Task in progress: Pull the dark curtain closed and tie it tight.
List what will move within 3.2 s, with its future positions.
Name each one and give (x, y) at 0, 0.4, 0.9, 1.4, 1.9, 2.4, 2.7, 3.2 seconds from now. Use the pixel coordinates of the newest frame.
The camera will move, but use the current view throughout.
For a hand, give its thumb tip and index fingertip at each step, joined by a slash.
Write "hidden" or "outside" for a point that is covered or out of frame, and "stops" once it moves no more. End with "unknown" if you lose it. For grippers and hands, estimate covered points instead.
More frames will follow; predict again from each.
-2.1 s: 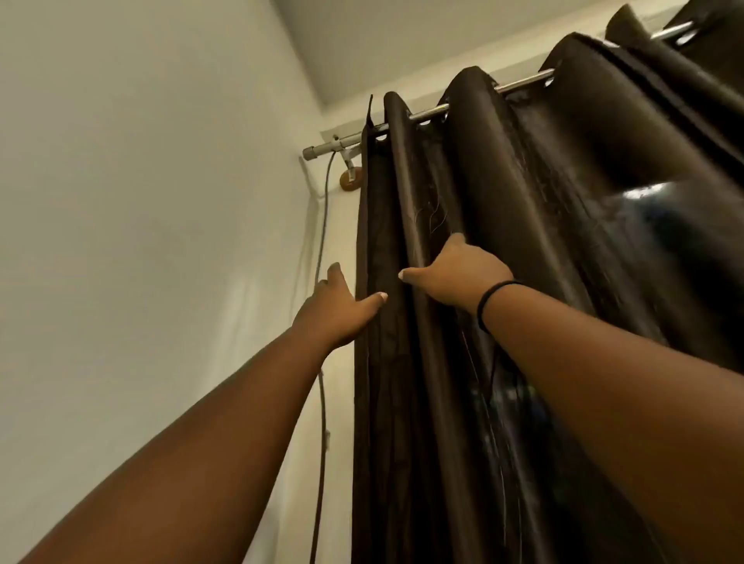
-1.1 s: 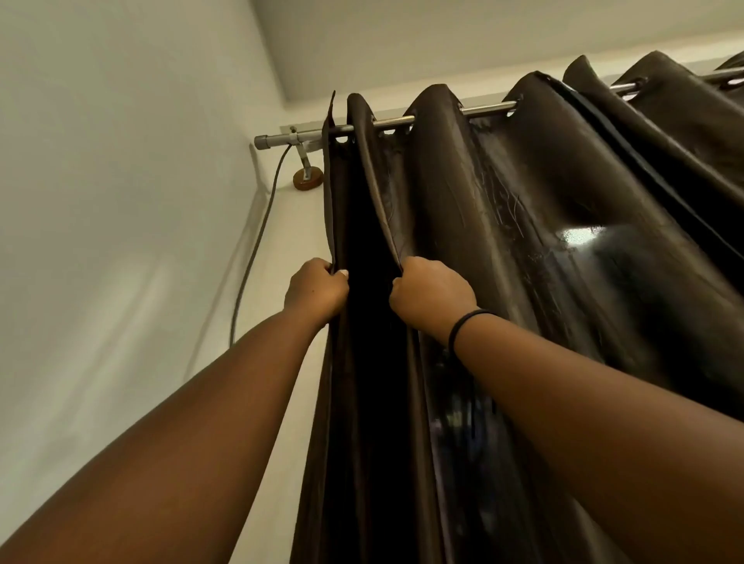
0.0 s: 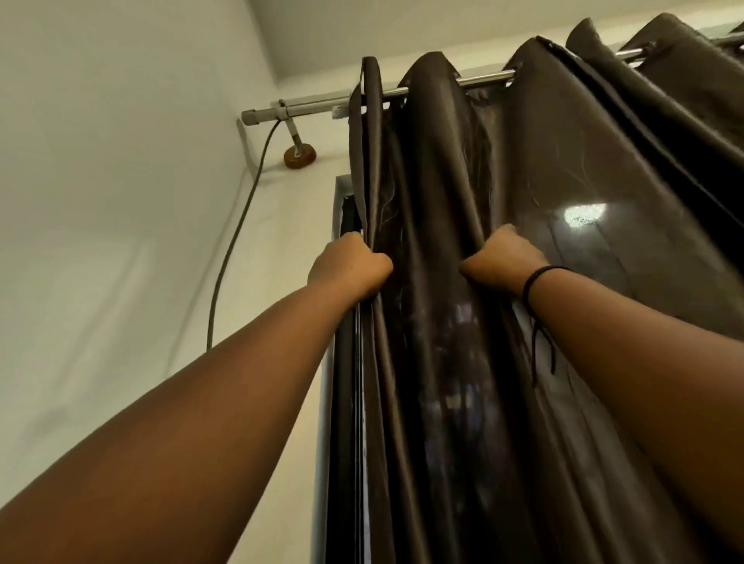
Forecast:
dark brown curtain: (488, 337) (427, 329) (411, 332) (494, 323) (388, 334) (441, 326) (468, 310) (397, 303)
left hand: (379, 261)/(369, 254) (351, 272)/(346, 279) (325, 215)/(305, 202) (434, 247)/(376, 216) (332, 257)/(309, 227) (397, 227)/(351, 219) (424, 217)/(372, 206) (339, 264)/(347, 265)
right hand: (461, 266)/(499, 245) (371, 237)/(374, 242) (332, 259)/(325, 268) (531, 230)/(541, 222) (321, 213)/(324, 213) (425, 193)/(448, 188) (512, 217)/(554, 197) (424, 212)/(425, 215)

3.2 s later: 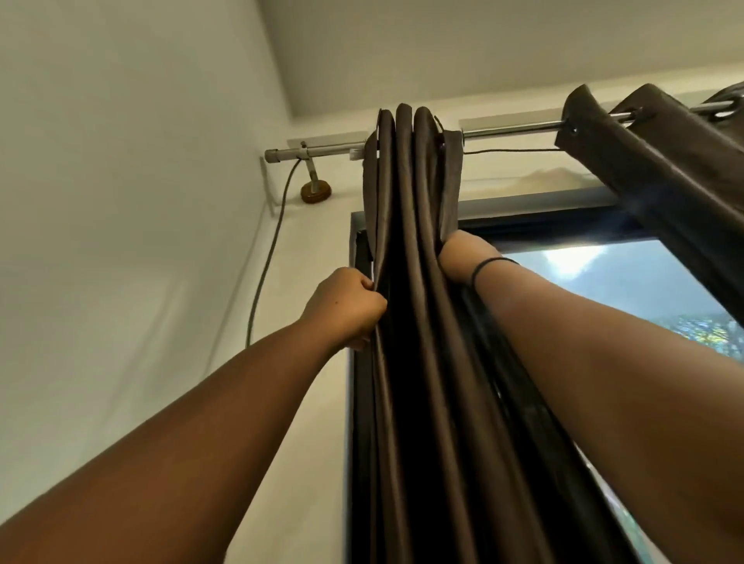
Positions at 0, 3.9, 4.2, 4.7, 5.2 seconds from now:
dark brown curtain: (428, 343) outside outside outside outside
left hand: (376, 306)/(381, 306) outside outside outside outside
right hand: (445, 256)/(444, 258) outside outside outside outside

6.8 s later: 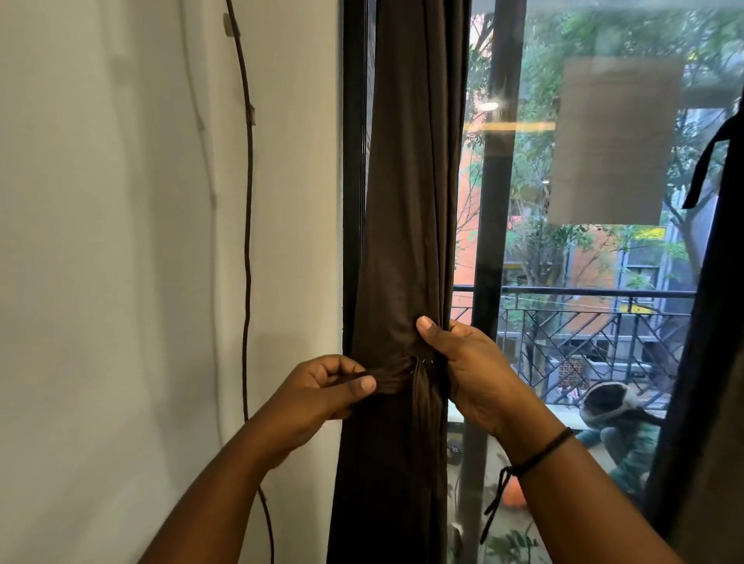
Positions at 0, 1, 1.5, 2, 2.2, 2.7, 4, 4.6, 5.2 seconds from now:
dark brown curtain: (405, 279) (422, 275) (441, 274) (415, 279) (420, 284) (425, 285) (409, 288) (393, 290) (413, 285)
right hand: (417, 319)/(403, 323) (420, 331)/(431, 322) (446, 338)/(433, 323) (413, 339)/(411, 326) (420, 341)/(411, 329) (421, 334)/(417, 325) (434, 365)/(441, 376) (426, 354)/(429, 378) (420, 353)/(436, 377)

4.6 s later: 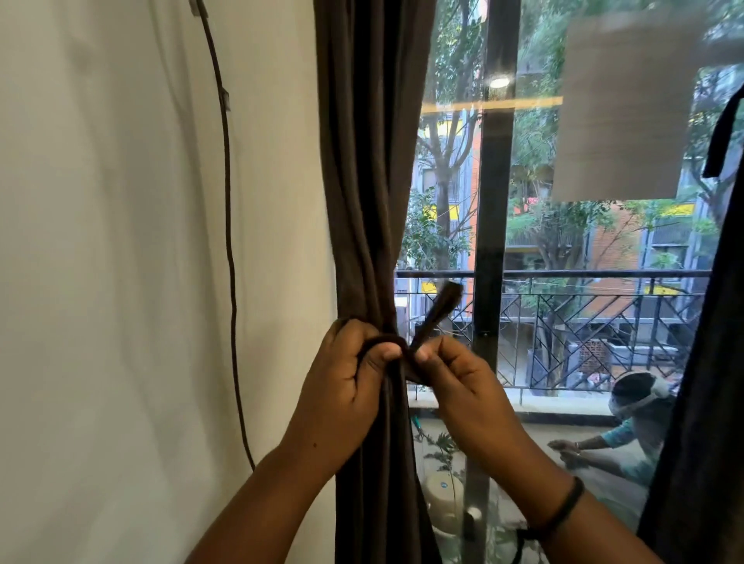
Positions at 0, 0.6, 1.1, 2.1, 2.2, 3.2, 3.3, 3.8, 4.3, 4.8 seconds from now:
dark brown curtain: (367, 279) (388, 273) (377, 280) (379, 279) (378, 281) (360, 283) (363, 285) (385, 283) (394, 293) (427, 292)
left hand: (397, 341)/(393, 352) (405, 346)/(419, 340) (399, 372)/(401, 356) (409, 321)/(412, 333) (409, 323)/(413, 330) (360, 347)/(368, 333) (361, 350)/(368, 335) (386, 401)/(406, 361) (388, 407)/(383, 426) (419, 416)/(416, 437)
right hand: (403, 346)/(408, 371) (395, 345)/(410, 371) (406, 361)/(389, 323) (382, 371)/(397, 342) (387, 367)/(391, 346) (382, 357)/(373, 349) (396, 344)/(376, 349) (403, 371)/(397, 373) (403, 328)/(409, 358) (453, 308)/(451, 356)

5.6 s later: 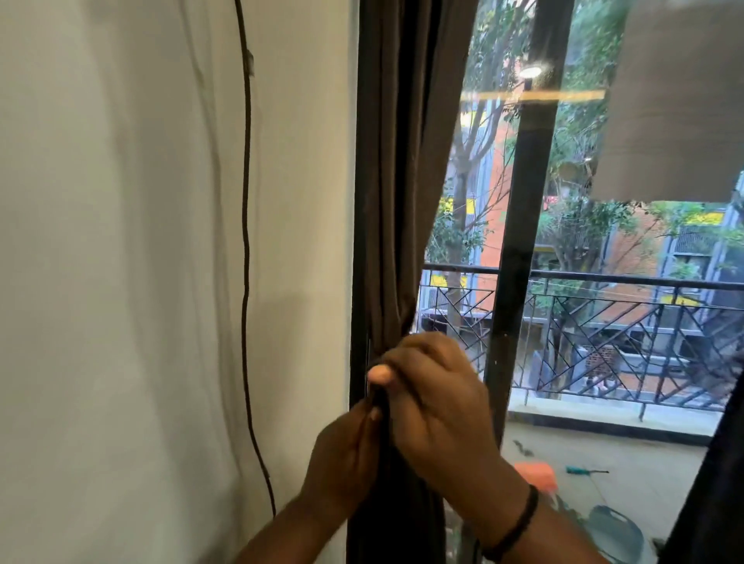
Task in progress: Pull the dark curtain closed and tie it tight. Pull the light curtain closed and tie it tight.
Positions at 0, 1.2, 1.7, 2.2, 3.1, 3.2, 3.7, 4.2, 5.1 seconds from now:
dark brown curtain: (395, 279) (413, 382) (419, 414) (395, 419) (384, 248) (388, 230) (405, 205) (406, 223) outside
left hand: (381, 410)/(400, 410) (329, 430)/(332, 433) (396, 507)/(403, 510) (293, 483)/(287, 486) (445, 266)/(420, 272) (417, 252)/(416, 273) (340, 241)/(358, 239) (430, 245)/(395, 227) outside
right hand: (383, 364)/(378, 366) (464, 492)/(442, 480) (563, 526)/(542, 533) (632, 514)/(660, 518) (469, 283)/(429, 310) (451, 271)/(439, 292) (456, 262)/(456, 279) (481, 280)/(477, 280) outside

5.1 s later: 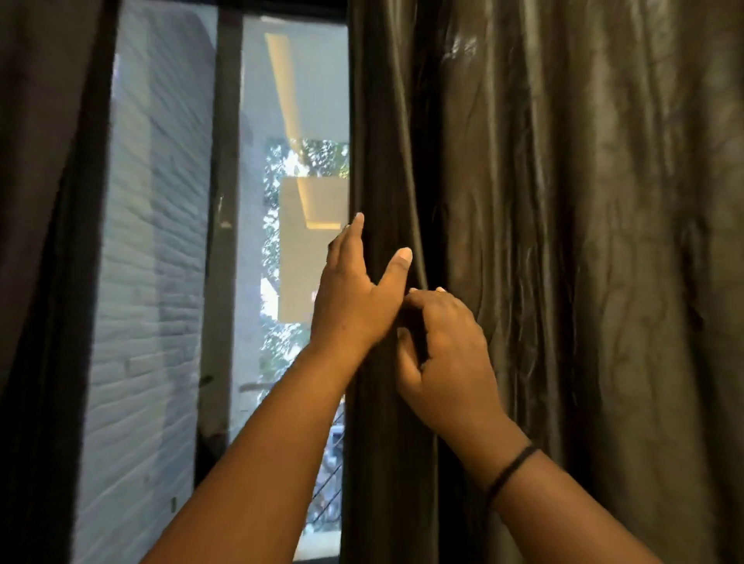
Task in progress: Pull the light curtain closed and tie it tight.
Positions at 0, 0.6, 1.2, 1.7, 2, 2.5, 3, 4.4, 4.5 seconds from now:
dark brown curtain: (535, 279) (491, 155) (643, 136) (693, 139) (656, 134) (583, 121) (562, 132) (535, 137) (549, 136)
left hand: (406, 247)/(363, 206) (409, 74)/(376, 58) (512, 21)/(498, 35) (633, 52)/(562, 10) (562, 75)/outside (536, 86)/outside (531, 58)/(497, 39) (515, 51)/(493, 38) (543, 32)/(531, 31)
right hand: (403, 333)/(402, 303) (460, 110)/(498, 79) (575, 77)/(586, 83) (652, 64)/(699, 24) (623, 67)/(628, 68) (530, 37)/(522, 41) (503, 9)/(494, 38) outside/(490, 21) (518, 1)/(496, 30)

